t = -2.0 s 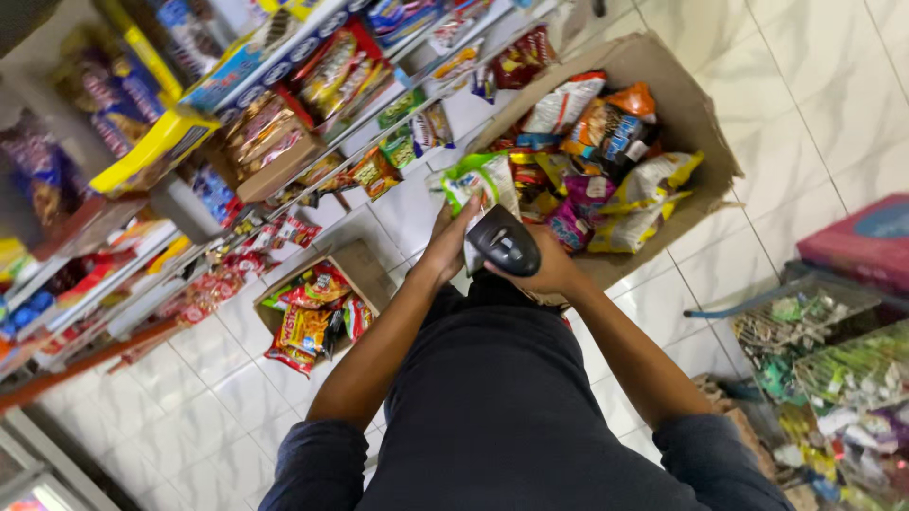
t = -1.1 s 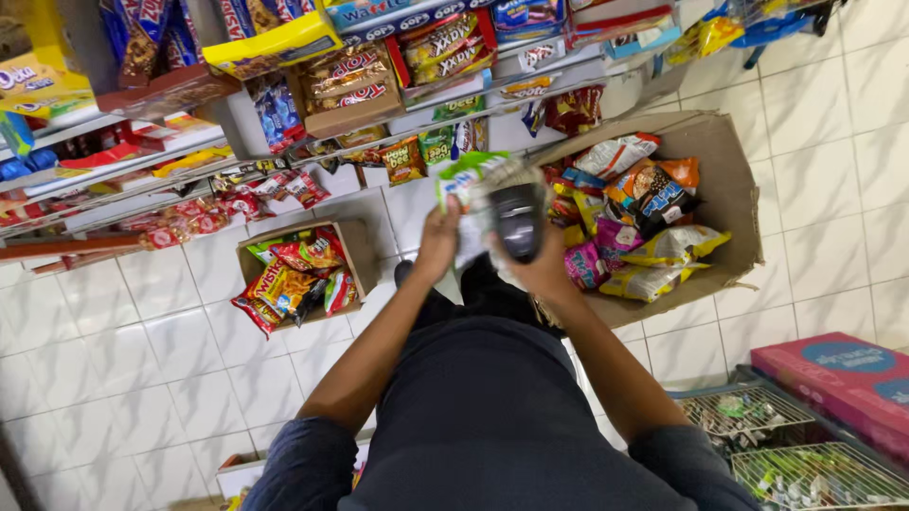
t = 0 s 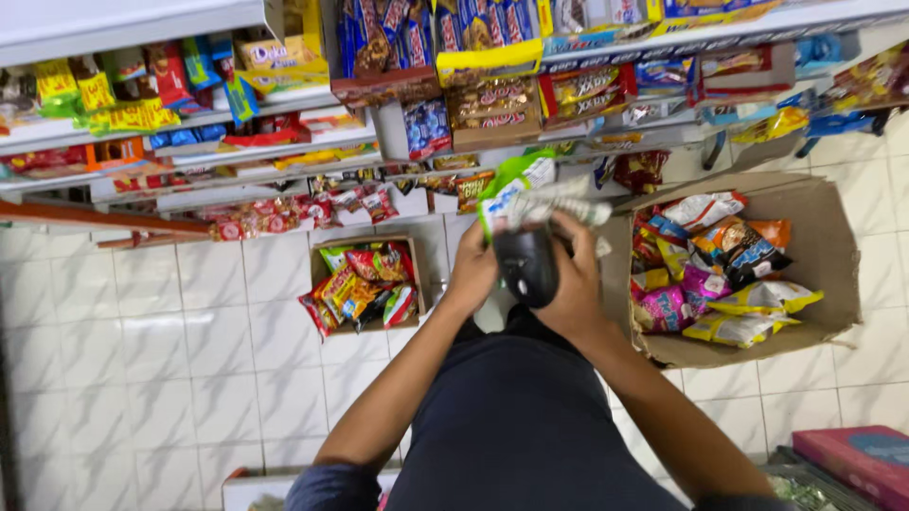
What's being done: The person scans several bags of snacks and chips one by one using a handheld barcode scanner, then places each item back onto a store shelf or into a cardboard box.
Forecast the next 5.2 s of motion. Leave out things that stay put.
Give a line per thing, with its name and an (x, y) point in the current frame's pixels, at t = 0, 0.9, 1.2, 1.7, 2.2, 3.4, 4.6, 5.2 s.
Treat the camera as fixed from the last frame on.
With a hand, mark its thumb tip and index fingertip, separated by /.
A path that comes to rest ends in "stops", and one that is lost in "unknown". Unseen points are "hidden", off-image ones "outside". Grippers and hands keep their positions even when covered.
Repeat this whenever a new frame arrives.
black handheld barcode scanner: (525, 264) (532, 237) (515, 267) (608, 299) (678, 336) (723, 293) (685, 271) (642, 309)
green TicTac snack bag: (514, 199) (444, 272) (428, 258) (503, 308) (597, 327) (650, 326) (595, 267) (593, 242)
green-and-white checkered cloth: (557, 203) (490, 256) (477, 291) (554, 299) (630, 331) (668, 298) (641, 252) (666, 266)
left hand: (504, 224)/(516, 214) (431, 237)/(445, 227) (429, 236)/(446, 233) (495, 272)/(508, 275) (579, 289)/(585, 294) (633, 282)/(645, 292) (572, 263)/(569, 251) (587, 257)/(567, 236)
right hand: (520, 268)/(534, 228) (493, 265)/(506, 237) (485, 291)/(498, 268) (571, 312)/(593, 300) (641, 342)/(654, 334) (697, 309)/(699, 291) (664, 282)/(682, 274) (628, 335)/(637, 320)

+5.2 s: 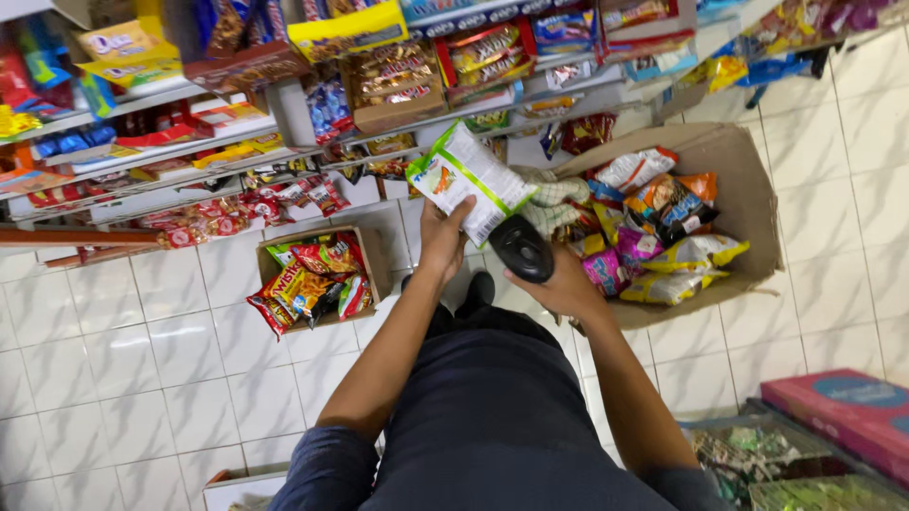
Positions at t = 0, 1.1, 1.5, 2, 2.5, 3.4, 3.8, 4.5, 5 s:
black handheld barcode scanner: (521, 248) outside hidden hidden hidden hidden (603, 213) (646, 274) (690, 213)
green TicTac snack bag: (469, 182) outside hidden hidden hidden hidden hidden hidden hidden
left hand: (470, 199)/(454, 179) outside unknown
right hand: (507, 276)/(519, 260) outside unknown

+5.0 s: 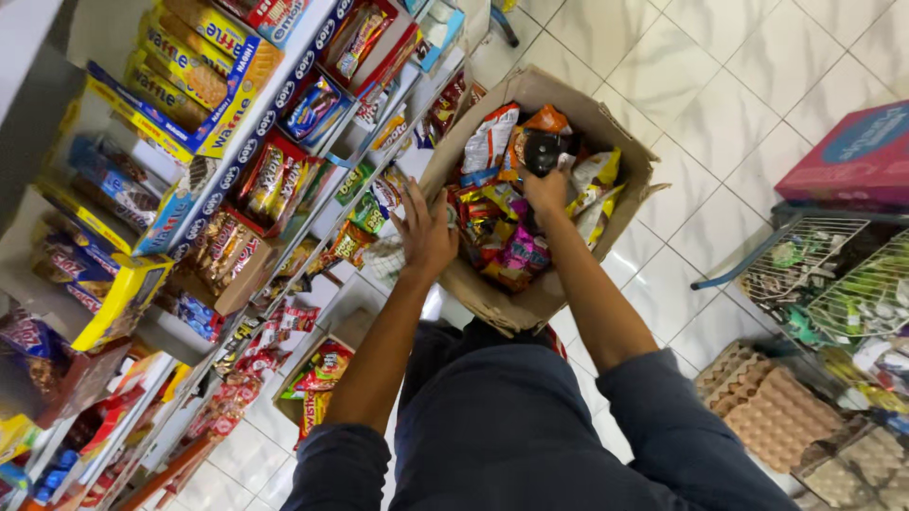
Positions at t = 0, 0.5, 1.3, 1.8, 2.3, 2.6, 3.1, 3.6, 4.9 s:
black handheld barcode scanner: (541, 153) (539, 164) (487, 188) (458, 205) (396, 254) (357, 301) (333, 312) (401, 244) (443, 230)
black TicTac Mix snack bag: (537, 150) (499, 161) (461, 245) (392, 281) (381, 245) (339, 258) (314, 289) (337, 314) (375, 291)
green-and-white checkered cloth: (391, 253) (391, 253) (391, 253) (438, 237) (377, 215) (318, 253) (280, 281) (339, 280) (394, 288)
left hand: (455, 229)/(439, 188) (483, 237)/(474, 187) (465, 254)/(459, 242) (396, 284)/(388, 276) (416, 276)/(391, 252) (370, 289)/(355, 263) (330, 310)/(326, 286) (295, 322)/(327, 295) (358, 292)/(383, 278)
right hand: (520, 168)/(529, 163) (518, 185)/(522, 180) (468, 217)/(481, 203) (454, 228)/(463, 214) (390, 279)/(389, 248) (363, 313)/(344, 286) (333, 327)/(324, 296) (385, 286)/(381, 258) (438, 253)/(443, 232)

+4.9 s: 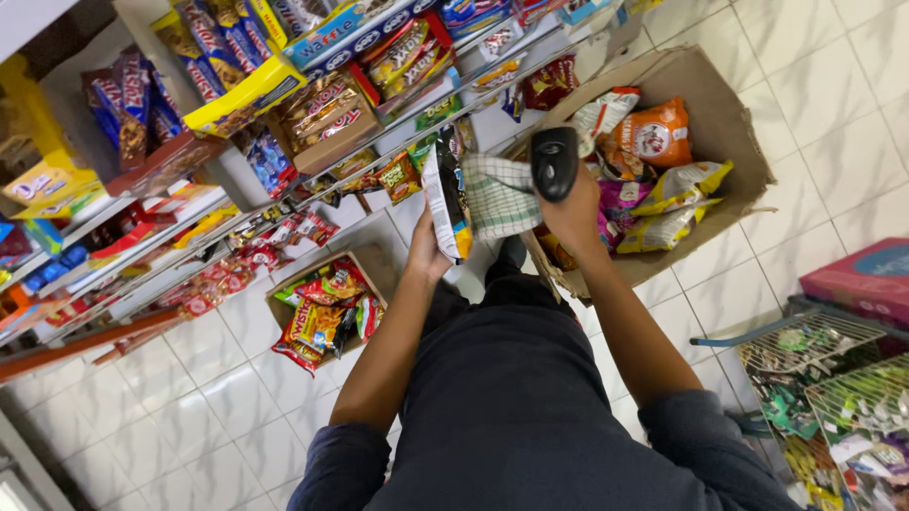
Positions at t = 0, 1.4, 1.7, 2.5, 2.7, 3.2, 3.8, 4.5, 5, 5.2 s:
black handheld barcode scanner: (554, 163) (417, 271) (383, 252) (39, 58) outside hidden hidden hidden hidden (73, 26)
black TicTac Mix snack bag: (447, 202) (362, 210) (311, 217) outside outside hidden hidden hidden hidden hidden
green-and-white checkered cloth: (500, 196) (481, 175) stops
left hand: (428, 196)/(456, 193) (375, 217)/(339, 211) (337, 228)/(297, 218) outside outside unknown
right hand: (537, 185)/(553, 165) (413, 305)/(432, 288) (366, 280)/(379, 263) (48, 141)/outside outside unknown

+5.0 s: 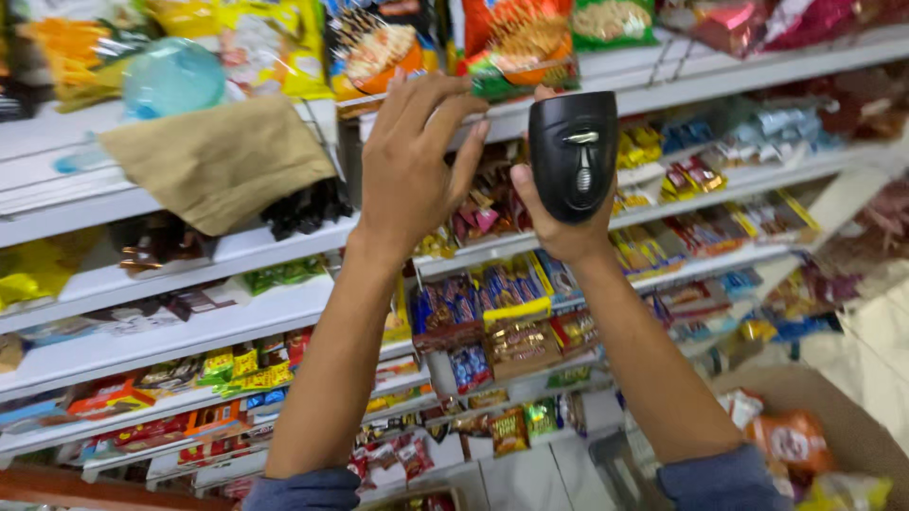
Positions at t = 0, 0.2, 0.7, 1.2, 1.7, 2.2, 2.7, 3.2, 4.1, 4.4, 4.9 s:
black handheld barcode scanner: (572, 155) (671, 268) (727, 462) (769, 458) (777, 429) (773, 417) (813, 443) (873, 465) (733, 447) (698, 445) (666, 455)
red-orange TicTac snack bag with white back: (739, 409) (739, 409) (739, 409) (739, 409) (739, 409) (745, 415) (758, 408) (795, 418) (634, 446) (625, 447) (591, 459)
green-and-white checkered cloth: (672, 421) (672, 421) (672, 421) (695, 432) (744, 430) (730, 429) (715, 442) (697, 451) (690, 437) stops
left hand: (486, 131)/(478, 114) (588, 272)/(594, 246) (707, 481)/(716, 448) (688, 439)/(696, 427) (748, 414)/(754, 412) (731, 420)/(732, 403) (721, 426)/(721, 418) (698, 420)/(704, 413) (643, 454)/(643, 449) (634, 471)/(625, 453) (573, 443)/(569, 433)
right hand: (515, 167)/(550, 105) (618, 279)/(629, 242) (701, 467)/(711, 462) (746, 461)/(744, 457) (765, 419)/(752, 414) (766, 410)/(748, 407) (805, 442)/(786, 437) (853, 470)/(835, 446) (714, 462)/(713, 458) (672, 467)/(674, 454) (640, 477)/(645, 466)

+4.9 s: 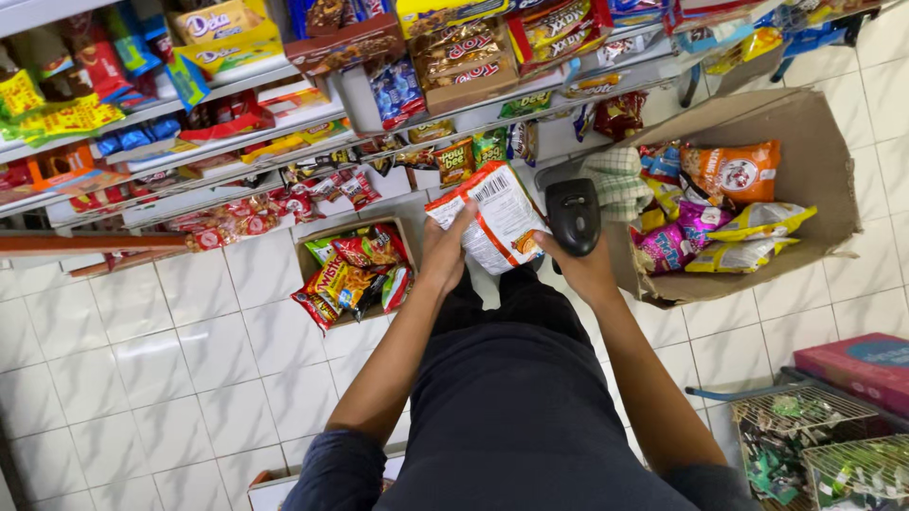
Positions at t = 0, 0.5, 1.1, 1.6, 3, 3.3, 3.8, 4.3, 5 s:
black handheld barcode scanner: (572, 216) (497, 238) (500, 173) (504, 45) hidden hidden hidden outside (626, 192)
red-orange TicTac snack bag with white back: (490, 219) (439, 215) (437, 208) (395, 103) hidden hidden hidden hidden hidden
left hand: (468, 204)/(468, 192) (423, 202)/(424, 193) (448, 244)/(449, 226) (334, 152)/(275, 71) unknown
right hand: (537, 238)/(547, 226) (482, 265)/(490, 248) (497, 182)/(475, 186) (448, 123)/(460, 40) unknown

